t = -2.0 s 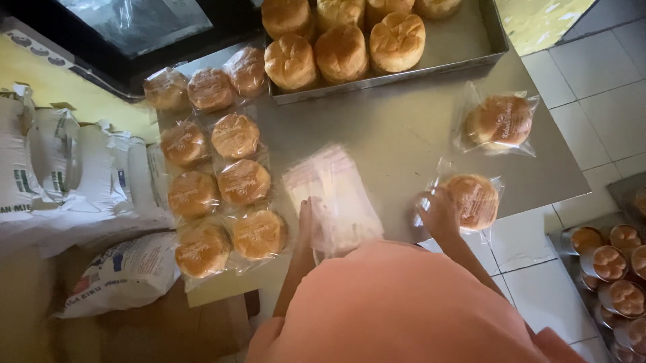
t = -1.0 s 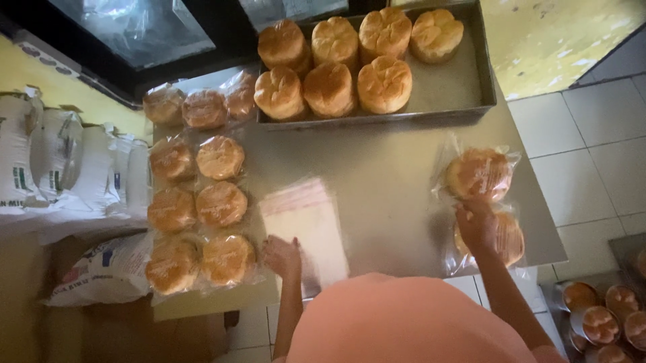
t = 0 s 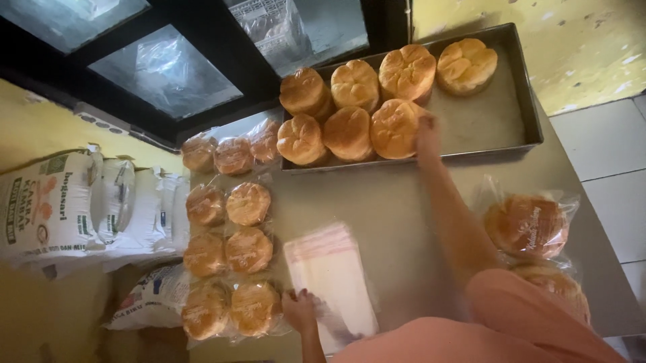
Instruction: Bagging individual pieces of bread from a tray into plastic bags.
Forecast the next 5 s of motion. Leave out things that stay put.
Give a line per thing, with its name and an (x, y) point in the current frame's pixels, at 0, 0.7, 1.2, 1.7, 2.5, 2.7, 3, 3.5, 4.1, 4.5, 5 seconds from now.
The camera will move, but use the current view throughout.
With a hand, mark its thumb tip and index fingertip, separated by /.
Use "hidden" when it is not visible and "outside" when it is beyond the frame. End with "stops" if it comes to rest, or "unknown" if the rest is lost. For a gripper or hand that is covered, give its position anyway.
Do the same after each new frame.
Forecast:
round golden bun: (398, 128) (413, 139) (436, 195) (361, 320) (289, 346) (310, 324) (310, 326) (304, 338) (310, 320) (302, 322) (299, 283)
clear plastic bag: (328, 285) (338, 286) (342, 279) (320, 257) (304, 262) (306, 266) (304, 269) (296, 252) (291, 245) (322, 263) (341, 287)
left hand: (307, 289)/(290, 294) (308, 291)/(305, 292) (313, 272)/(317, 275) (296, 256)/(296, 255) (303, 270)/(297, 269) (306, 275)/(301, 275) (305, 277)/(303, 278) (308, 279)/(301, 273) (313, 299)/(302, 288) (310, 318)/(278, 295) (281, 276)/(306, 257)
right hand: (421, 116)/(421, 117) (434, 131)/(420, 120) (480, 192)/(458, 167) (398, 302)/(385, 276) (319, 340)/(340, 294) (374, 296)/(349, 272) (366, 293)/(339, 280) (364, 290)/(336, 283) (373, 285)/(346, 271) (393, 280)/(379, 259) (356, 285)/(362, 257)

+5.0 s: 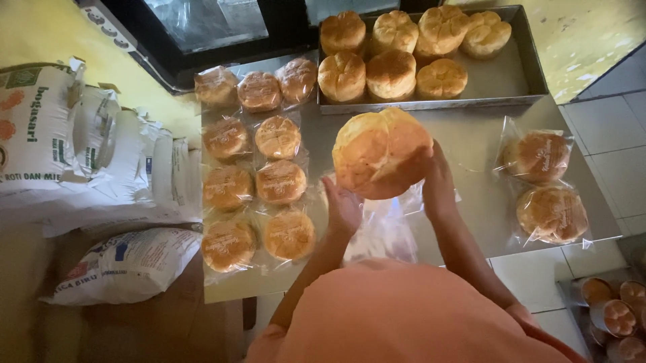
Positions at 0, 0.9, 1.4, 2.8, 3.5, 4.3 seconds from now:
round golden bun: (383, 153) (379, 184) (390, 188) (396, 177) (413, 183) (383, 193)
clear plastic bag: (389, 192) (379, 203) (384, 202) (382, 176) (416, 176) (383, 193)
left hand: (330, 185)/(353, 167) (328, 190)/(337, 160) (342, 194)/(352, 165) (327, 179)/(337, 169) (387, 163)/(388, 157) (372, 172)/(377, 159)
right hand: (432, 155)/(429, 138) (426, 158)/(412, 148) (435, 156)/(418, 155) (438, 134)/(429, 130) (519, 105)/(504, 109) (391, 144)/(392, 145)

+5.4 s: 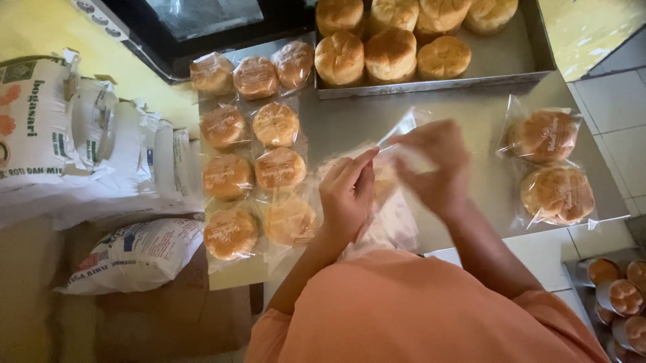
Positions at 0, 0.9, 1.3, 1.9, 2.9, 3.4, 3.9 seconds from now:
round golden bun: (382, 184) (375, 188) (383, 189) (379, 182) (371, 207) (372, 212) (367, 213)
clear plastic bag: (384, 171) (378, 176) (398, 185) (379, 182) (371, 204) (371, 210) (367, 210)
left hand: (369, 166)/(372, 149) (364, 170)/(366, 157) (346, 180)/(350, 171) (344, 175)/(347, 168) (339, 170)/(337, 168) (340, 182)/(343, 182) (332, 189)/(334, 184)
right hand: (398, 156)/(398, 142) (458, 106)/(451, 109) (587, 131)/(588, 122) (421, 163)/(413, 154) (407, 182)/(405, 185) (402, 183)/(400, 182) (392, 188)/(393, 184)

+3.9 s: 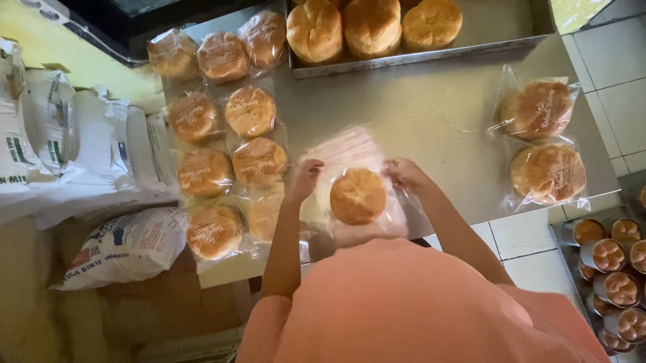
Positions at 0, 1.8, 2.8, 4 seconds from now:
round golden bun: (357, 197) (472, 84) stops
clear plastic bag: (357, 194) (462, 77) stops
round golden bun: (432, 24) (432, 24) (419, 2) outside
clear plastic bag: hidden (358, 177) (350, 173) (352, 105)
left hand: (320, 173)/(322, 167) (303, 168)/(290, 167) (336, 183)/(338, 183) (332, 122)/(323, 123)
right hand: (383, 168)/(384, 164) (636, 91)/(635, 83) (420, 14)/(411, 20) (495, 44)/(459, 35)

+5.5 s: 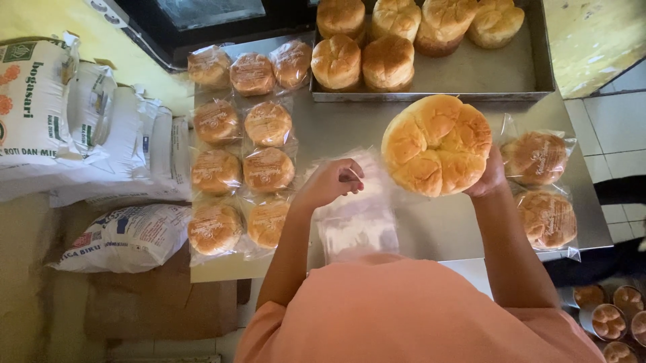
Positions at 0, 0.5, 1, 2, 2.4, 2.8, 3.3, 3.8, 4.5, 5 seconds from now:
round golden bun: (436, 145) (433, 153) (441, 164) (423, 177) (429, 180) (431, 192) (429, 199) (421, 188) (414, 201) (416, 202)
clear plastic bag: (353, 187) (355, 183) (355, 188) (368, 196) (367, 197) (367, 198) (367, 199) (362, 193) stops
left hand: (360, 186)/(360, 179) (359, 180)/(363, 174) (363, 178)/(365, 173) (389, 197)/(388, 170) (389, 199)/(391, 168) (387, 199)/(392, 168) (391, 203)/(396, 169) (381, 169)/(383, 156) (384, 159)/(384, 152) (395, 156)/(392, 153)
right hand: (478, 127)/(446, 120) (480, 125)/(449, 121) (482, 131)/(452, 130) (462, 149)/(439, 143) (469, 157)/(447, 152) (469, 165)/(445, 160) (462, 170)/(440, 166) (468, 167)/(441, 156) (455, 172)/(431, 161) (453, 175)/(434, 162)

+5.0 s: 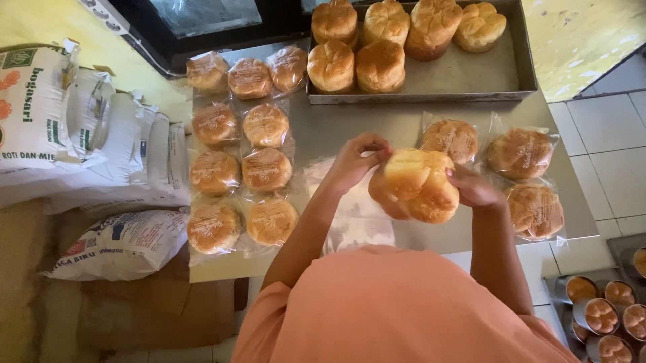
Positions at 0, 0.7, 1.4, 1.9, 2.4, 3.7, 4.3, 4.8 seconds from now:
round golden bun: (415, 186) (415, 193) (415, 186) (418, 185) (420, 166) (405, 157) (397, 154) (417, 136)
clear plastic bag: (358, 192) (360, 191) (354, 181) (356, 166) (354, 130) (350, 128) (363, 104) (389, 87)
left hand: (390, 152)/(388, 150) (400, 158)/(399, 155) (405, 142)/(404, 140) (420, 147)/(421, 143) (409, 145)/(404, 125) (404, 139)/(401, 118) (419, 149)/(418, 141) (391, 162)/(387, 148)
right hand: (446, 171)/(427, 161) (444, 174)/(424, 173) (445, 170)/(425, 170) (449, 162)/(426, 166) (452, 154)/(423, 145) (425, 155)/(406, 150) (419, 157)/(408, 157) (461, 140)/(440, 122)

